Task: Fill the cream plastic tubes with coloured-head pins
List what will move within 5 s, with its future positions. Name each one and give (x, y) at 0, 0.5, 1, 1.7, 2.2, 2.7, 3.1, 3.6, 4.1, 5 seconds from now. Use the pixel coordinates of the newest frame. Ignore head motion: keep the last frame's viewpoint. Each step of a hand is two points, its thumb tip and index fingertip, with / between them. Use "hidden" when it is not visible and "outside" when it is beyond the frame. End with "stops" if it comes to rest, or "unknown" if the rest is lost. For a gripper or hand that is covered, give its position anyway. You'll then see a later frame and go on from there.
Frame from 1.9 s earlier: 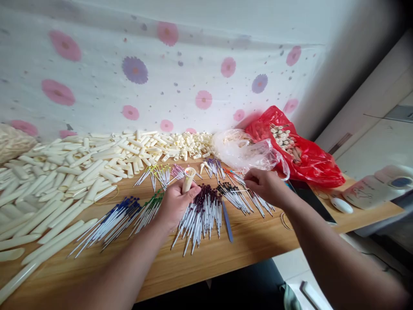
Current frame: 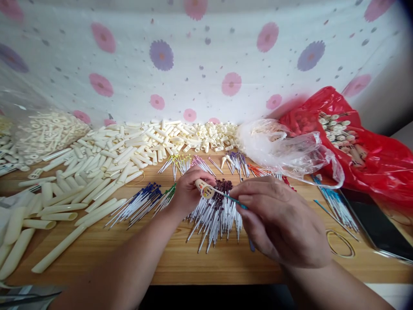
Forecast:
cream slotted plastic tube: (205, 188) (211, 178) (205, 173) (212, 173) (199, 168) (201, 179) (203, 182) (204, 183) (205, 185) (208, 181)
pin with light-blue head: (229, 198) (219, 179) hidden hidden hidden hidden hidden hidden hidden hidden
blue-purple tweezers: (252, 245) (252, 245) (252, 245) (252, 245) (252, 245) (252, 245) (270, 233) hidden (250, 222) (262, 208)
left hand: (217, 182)/(216, 186) (206, 180)/(213, 171) (204, 176)/(205, 169) (203, 176)/(208, 175) (209, 179)/(208, 181) (215, 185)/(209, 189) (216, 187)/(208, 192) (218, 187)/(211, 192) (219, 188)/(213, 194) (215, 186)/(211, 192)
right hand: (237, 208)/(229, 215) (226, 179)/(226, 182) (223, 175)/(216, 176) (242, 174)/(235, 171) (325, 197)/(317, 195) (257, 219)/(253, 217) (266, 212)/(254, 206) (243, 216)/(243, 198) (218, 195)/(221, 195) (224, 190)/(227, 190)

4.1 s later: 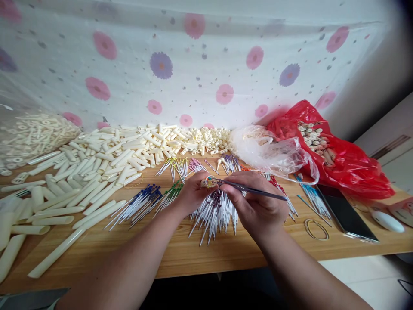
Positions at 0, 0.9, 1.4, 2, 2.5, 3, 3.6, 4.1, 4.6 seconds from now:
cream slotted plastic tube: (207, 182) (209, 179) (213, 183) (205, 173) (206, 175) (208, 176) (209, 176) (206, 176) (192, 170)
blue-purple tweezers: (253, 190) (259, 184) (255, 184) (276, 195) (252, 221) stops
pin with red head: hidden hidden hidden hidden hidden hidden (287, 188) (265, 170) (209, 169)
left hand: (220, 183)/(213, 190) (217, 182)/(212, 189) (222, 187)/(217, 191) (216, 181)/(211, 186) (215, 181)/(212, 186) (215, 181)/(210, 187) (215, 181)/(209, 188) (218, 183)/(216, 186) (213, 178)/(211, 180)
right hand: (223, 185)/(227, 183) (228, 181)/(231, 180) (229, 179)/(230, 180) (251, 187)/(247, 185) (275, 204)/(263, 198) (293, 195)/(288, 193) (287, 194)/(285, 191) (268, 179)/(267, 172) (210, 174)/(212, 169)

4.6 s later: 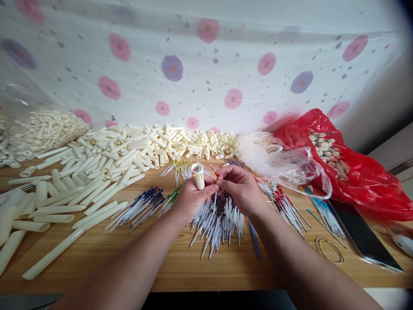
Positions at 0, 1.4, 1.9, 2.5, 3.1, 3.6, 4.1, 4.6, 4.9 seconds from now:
cream slotted plastic tube: (198, 176) (217, 186) (216, 181) (213, 178) (210, 169) (209, 174) (204, 178) (196, 174) (198, 178)
pin with red head: (216, 177) (229, 187) (225, 181) (222, 179) hidden hidden hidden hidden hidden
pin with black head: hidden hidden hidden hidden hidden hidden (219, 180) (215, 198) (221, 183)
left hand: (220, 186)/(217, 188) (222, 193)/(222, 182) (216, 185)/(215, 177) (213, 181)/(208, 174) (212, 177)/(210, 180) (214, 180)/(209, 185) (225, 186)/(222, 186) (219, 184)/(215, 187) (222, 188)/(219, 193)
right hand: (218, 182)/(219, 176) (234, 189)/(234, 190) (234, 183)/(231, 185) (233, 181)/(227, 180) (283, 210)/(277, 210) (269, 199)/(265, 203) (224, 195)/(225, 198) (219, 178)/(216, 177) (224, 183)/(220, 183)

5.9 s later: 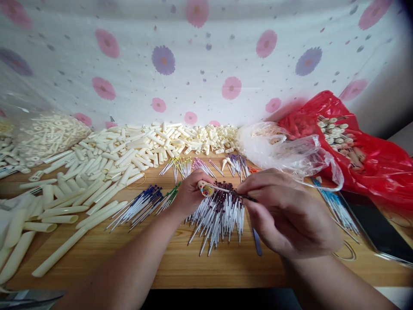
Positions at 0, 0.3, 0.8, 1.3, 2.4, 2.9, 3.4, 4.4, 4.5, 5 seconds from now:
cream slotted plastic tube: (205, 188) (207, 188) (209, 187) (207, 181) (206, 175) (204, 167) (204, 165) (206, 180) (202, 175) (194, 175)
pin with black head: (231, 192) (224, 191) (231, 193) (218, 182) hidden hidden hidden hidden hidden hidden
left hand: (218, 186)/(212, 191) (220, 190)/(212, 192) (218, 188)/(213, 187) (207, 189)/(213, 177) (206, 179)/(203, 171) (200, 172)/(201, 172) (201, 170)/(200, 175) (217, 191)/(214, 198) (217, 187)/(215, 194) (219, 191)/(219, 198)
right hand: (244, 201)/(240, 207) (233, 199)/(231, 203) (234, 201)/(233, 202) (224, 188)/(219, 186) (227, 178)/(218, 179) (242, 171)/(237, 170) (237, 198)/(231, 198) (223, 184)/(223, 184) (220, 183)/(219, 185) (222, 191)/(219, 190)

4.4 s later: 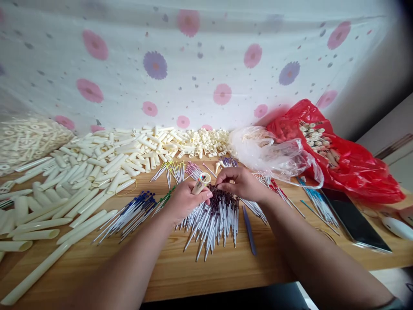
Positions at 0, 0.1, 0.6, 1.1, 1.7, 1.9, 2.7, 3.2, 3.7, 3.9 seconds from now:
cream slotted plastic tube: (201, 183) (197, 179) (190, 178) (198, 187) (197, 187) (199, 190) (205, 180) (204, 180) (112, 153) (120, 153)
pin with maroon head: (214, 186) (211, 185) (214, 190) (215, 190) (216, 190) (220, 192) (216, 182) hidden hidden hidden
left hand: (212, 193)/(210, 201) (212, 190)/(210, 196) (214, 193)/(214, 200) (208, 184)/(205, 188) (208, 185)/(205, 190) (209, 184)/(205, 188) (202, 187)/(201, 174) (202, 185)/(199, 175) (92, 153)/(129, 158) (108, 156)/(139, 160)

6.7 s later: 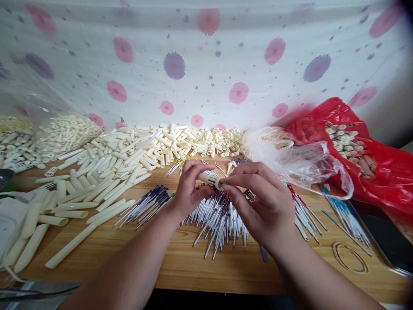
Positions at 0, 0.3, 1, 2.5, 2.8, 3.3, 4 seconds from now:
cream slotted plastic tube: (210, 179) (211, 176) (207, 172) (207, 186) (182, 162) (187, 161) (208, 179)
pin with pink head: hidden hidden hidden hidden (204, 167) (212, 182) (246, 190)
left hand: (213, 189)/(215, 170) (208, 181)/(213, 172) (205, 176)/(203, 166) (210, 186)/(203, 188) (201, 168)/(200, 168) (209, 170)/(204, 174) (215, 181)/(212, 183)
right hand: (227, 187)/(225, 187) (227, 181)/(229, 181) (229, 177)/(221, 173) (188, 176)/(191, 178) (215, 182)/(218, 182) (220, 194)/(212, 187) (276, 207)/(265, 203)

